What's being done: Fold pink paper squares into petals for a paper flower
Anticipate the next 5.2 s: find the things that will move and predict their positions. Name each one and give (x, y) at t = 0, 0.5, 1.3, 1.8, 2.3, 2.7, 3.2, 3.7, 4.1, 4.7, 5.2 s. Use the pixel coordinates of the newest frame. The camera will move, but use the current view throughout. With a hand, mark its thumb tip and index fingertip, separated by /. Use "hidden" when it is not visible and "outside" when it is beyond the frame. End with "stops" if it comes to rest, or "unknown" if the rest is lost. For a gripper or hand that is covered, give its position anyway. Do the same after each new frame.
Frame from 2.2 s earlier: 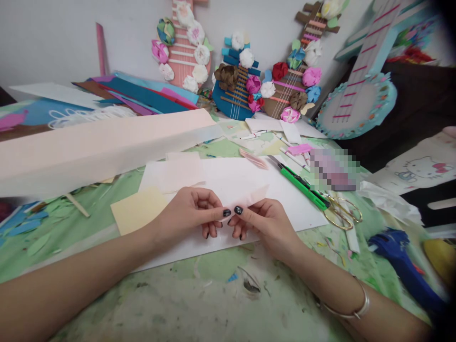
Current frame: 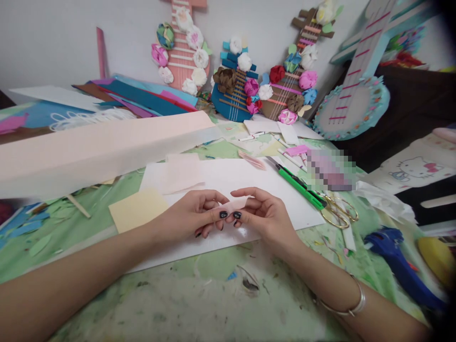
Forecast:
pink folded paper petal: (232, 208) (231, 216) (233, 209) (233, 208) (232, 208) (231, 210) (232, 211) (231, 211) (232, 211) (231, 216) (228, 199)
left hand: (233, 210)/(231, 210) (227, 219)/(234, 211) (223, 214)/(222, 214) (224, 214)/(227, 214) (225, 213)/(230, 210) (228, 213)/(231, 211) (226, 213)/(230, 215) (226, 214)/(232, 218) (226, 214)/(230, 218) (227, 218)/(232, 219) (218, 203)/(223, 194)
right hand: (234, 213)/(233, 196) (235, 223)/(233, 207) (240, 205)/(240, 205) (240, 206)/(239, 198) (240, 205)/(241, 204) (239, 207)/(243, 206) (234, 213)/(242, 209) (237, 208)/(242, 199) (236, 210)/(241, 201) (237, 210)/(234, 212) (249, 198)/(249, 198)

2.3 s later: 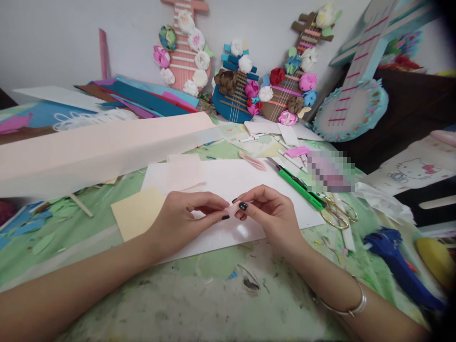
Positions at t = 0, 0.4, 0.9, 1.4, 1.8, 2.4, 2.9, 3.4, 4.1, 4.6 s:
pink folded paper petal: (234, 208) (233, 209) (233, 211) (232, 210) (233, 210) (232, 215) (229, 199) (231, 202) stops
left hand: (226, 212)/(231, 210) (229, 213)/(232, 211) (227, 213)/(231, 215) (227, 214)/(233, 218) (228, 213)/(232, 218) (228, 217)/(233, 219) (220, 202)/(224, 194) (224, 202)/(226, 197) (226, 210)/(230, 203) (225, 206)/(228, 201)
right hand: (241, 204)/(242, 203) (240, 207)/(244, 206) (235, 213)/(244, 209) (238, 208)/(243, 199) (237, 210)/(243, 200) (238, 210)/(235, 212) (250, 198)/(250, 198) (245, 200)/(245, 200) (240, 209)/(236, 210) (244, 206)/(237, 207)

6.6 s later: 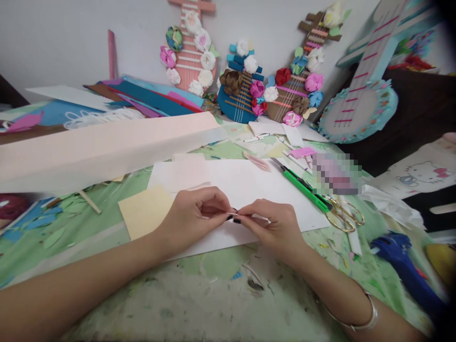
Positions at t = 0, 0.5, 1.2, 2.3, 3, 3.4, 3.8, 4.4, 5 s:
pink folded paper petal: (234, 215) (235, 209) (236, 209) (232, 210) (235, 204) (235, 203) (234, 210) (237, 211) (265, 173)
left hand: (231, 213)/(230, 213) (231, 211)/(226, 203) (227, 212)/(224, 213) (230, 209)/(222, 197) (229, 201)/(223, 199) (227, 199)/(225, 199) (220, 209)/(222, 211) (217, 210)/(232, 215) (202, 189)/(201, 185)
right hand: (239, 216)/(235, 219) (246, 211)/(239, 209) (250, 210)/(240, 210) (244, 211)/(240, 213) (246, 208)/(245, 204) (247, 203)/(245, 202) (248, 206)/(243, 207) (248, 207)/(244, 206) (278, 181)/(274, 176)

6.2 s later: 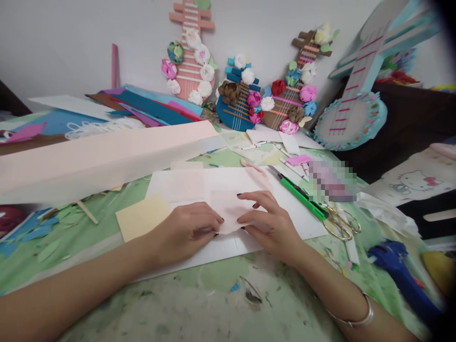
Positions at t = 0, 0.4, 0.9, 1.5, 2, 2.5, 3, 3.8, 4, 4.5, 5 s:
pale pink paper square: (228, 207) (232, 213) (230, 217) (227, 221) (228, 221) (228, 221) (232, 221) stops
left hand: (215, 227)/(222, 235) (215, 232)/(221, 242) (214, 226)/(224, 245) (220, 229)/(226, 227) (222, 229)/(224, 230) (217, 234)/(220, 229) (214, 231)/(215, 239) (221, 231)/(224, 237) (221, 230)/(224, 237) (222, 231)/(224, 237) (219, 247)/(228, 257)
right hand: (248, 221)/(239, 224) (250, 230)/(241, 238) (249, 229)/(234, 240) (239, 233)/(234, 234) (239, 234)/(231, 236) (238, 235)/(232, 234) (237, 235)/(234, 234) (240, 235)/(234, 233) (240, 236)/(233, 235) (238, 235)/(229, 241) (239, 234)/(229, 241)

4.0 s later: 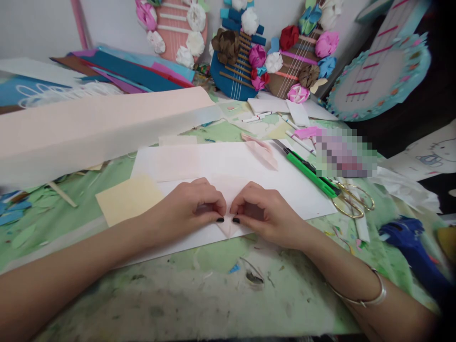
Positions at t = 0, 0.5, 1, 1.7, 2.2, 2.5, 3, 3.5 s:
left hand: (218, 211)/(222, 218) (219, 212)/(221, 218) (216, 229)/(227, 239) (212, 236)/(225, 247) unknown

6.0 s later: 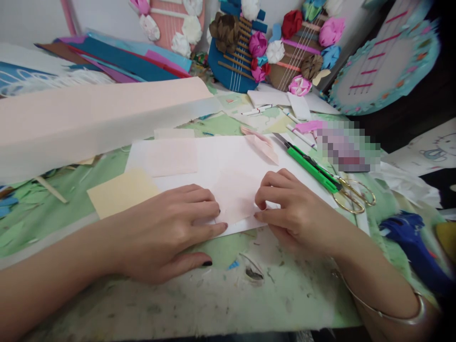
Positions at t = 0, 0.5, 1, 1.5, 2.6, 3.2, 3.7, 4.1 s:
pale pink paper square: (235, 195) (231, 193) (229, 194) (229, 195) (228, 192) (225, 188) stops
right hand: (267, 216)/(263, 227) (242, 207)/(239, 201) (243, 206)/(241, 204) (243, 207)/(240, 205) (244, 212)/(234, 215) (238, 224)/(227, 228) stops

